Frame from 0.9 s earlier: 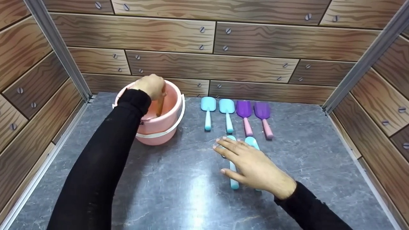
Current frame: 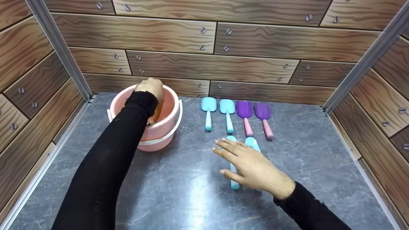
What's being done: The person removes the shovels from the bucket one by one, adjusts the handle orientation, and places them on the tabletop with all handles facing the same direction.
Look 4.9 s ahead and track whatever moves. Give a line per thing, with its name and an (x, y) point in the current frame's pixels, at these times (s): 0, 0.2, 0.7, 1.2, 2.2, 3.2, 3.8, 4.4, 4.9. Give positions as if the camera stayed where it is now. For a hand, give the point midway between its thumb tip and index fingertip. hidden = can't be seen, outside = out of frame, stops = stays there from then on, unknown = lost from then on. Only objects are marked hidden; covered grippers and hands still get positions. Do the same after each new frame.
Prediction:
green shovel with wooden handle: (157, 115) (158, 115) (159, 112) (156, 105) (158, 96) (159, 85) (162, 79) (173, 80) (184, 85)
left hand: (166, 100) (169, 101) (172, 97) (169, 95) (164, 87) (162, 72) (165, 69) (177, 81) (188, 96)

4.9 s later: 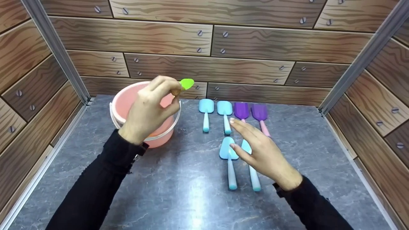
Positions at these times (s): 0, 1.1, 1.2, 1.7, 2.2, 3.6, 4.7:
green shovel with wooden handle: (181, 87) (203, 112) (204, 115) (214, 126) (221, 132) (261, 119) (282, 114)
left hand: (185, 97) (206, 126) (208, 128) (216, 138) (226, 149) (222, 134) (227, 144)
right hand: (237, 136) (232, 136) (231, 137) (228, 140) (228, 143) (266, 127) (286, 121)

